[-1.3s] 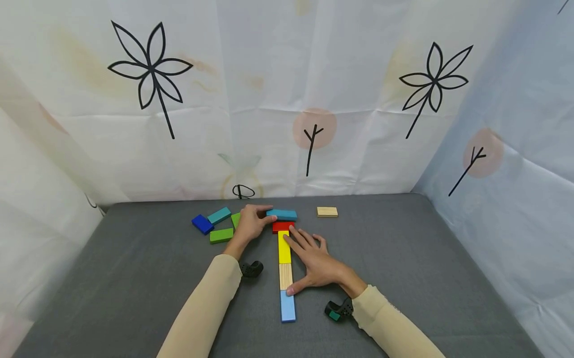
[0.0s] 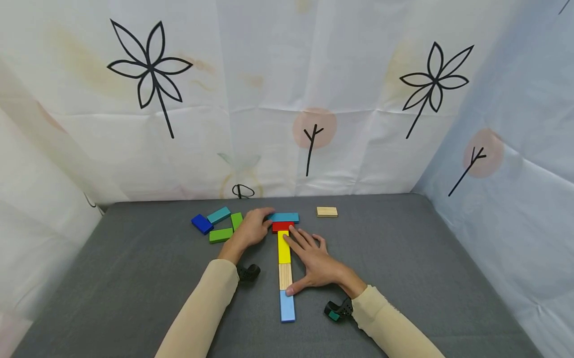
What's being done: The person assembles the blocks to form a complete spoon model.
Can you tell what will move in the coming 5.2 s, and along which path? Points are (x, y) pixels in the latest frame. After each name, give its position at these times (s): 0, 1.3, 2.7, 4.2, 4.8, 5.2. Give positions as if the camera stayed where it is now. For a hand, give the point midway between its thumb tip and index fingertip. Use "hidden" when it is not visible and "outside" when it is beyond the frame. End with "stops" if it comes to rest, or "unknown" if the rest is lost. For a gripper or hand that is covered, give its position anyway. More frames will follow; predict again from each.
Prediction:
short natural wood block: (326, 212) (326, 212) (326, 212) (326, 211) (326, 211) (303, 207)
left hand: (273, 217) (276, 228) unknown

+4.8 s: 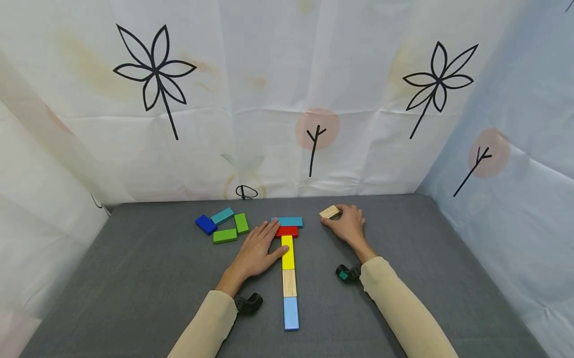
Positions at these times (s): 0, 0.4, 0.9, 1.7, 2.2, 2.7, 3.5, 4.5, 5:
short natural wood block: (329, 212) (306, 207) (301, 209) stops
right hand: (328, 213) (305, 209) (301, 209) (299, 209) (292, 226) stops

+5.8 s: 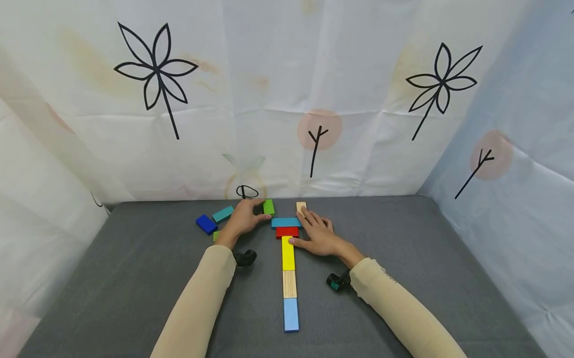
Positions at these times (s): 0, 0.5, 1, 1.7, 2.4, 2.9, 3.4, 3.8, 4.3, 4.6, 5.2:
left hand: (266, 208) (268, 210) (267, 209) (273, 213) (273, 215) (273, 218) unknown

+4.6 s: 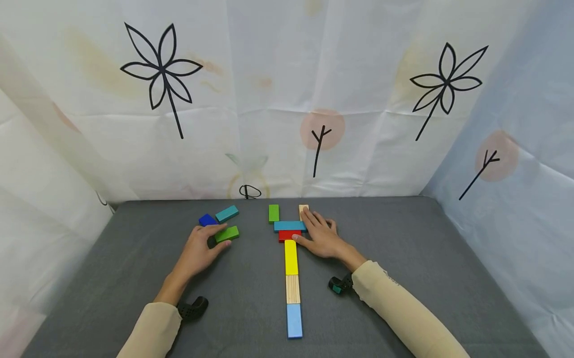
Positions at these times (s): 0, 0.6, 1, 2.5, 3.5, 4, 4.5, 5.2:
green block: (227, 234) (228, 234) (229, 233) (290, 213) stops
left hand: (226, 235) (222, 237) (223, 235) (286, 213) (286, 217) (272, 211) (237, 206) (222, 215)

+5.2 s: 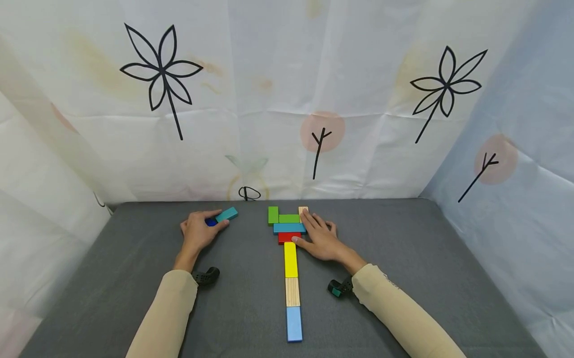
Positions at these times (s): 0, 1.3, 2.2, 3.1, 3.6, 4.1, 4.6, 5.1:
short teal block: (227, 215) (279, 202) (289, 208) stops
left hand: (221, 217) (274, 204) (285, 207) (283, 208) (280, 211) (282, 219) (282, 220) (271, 216)

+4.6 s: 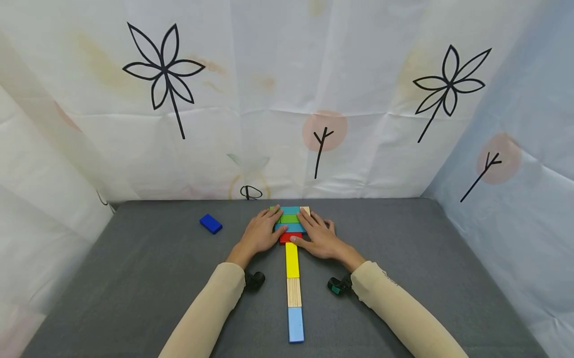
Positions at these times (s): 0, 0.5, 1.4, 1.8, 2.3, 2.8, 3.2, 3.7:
dark blue block: (211, 224) (211, 224) (212, 223) (211, 224) (210, 226) (239, 212) (274, 198) (288, 200)
left hand: (284, 219) (272, 215) (208, 217) (208, 221) (205, 224) (235, 212) (271, 199) (286, 199)

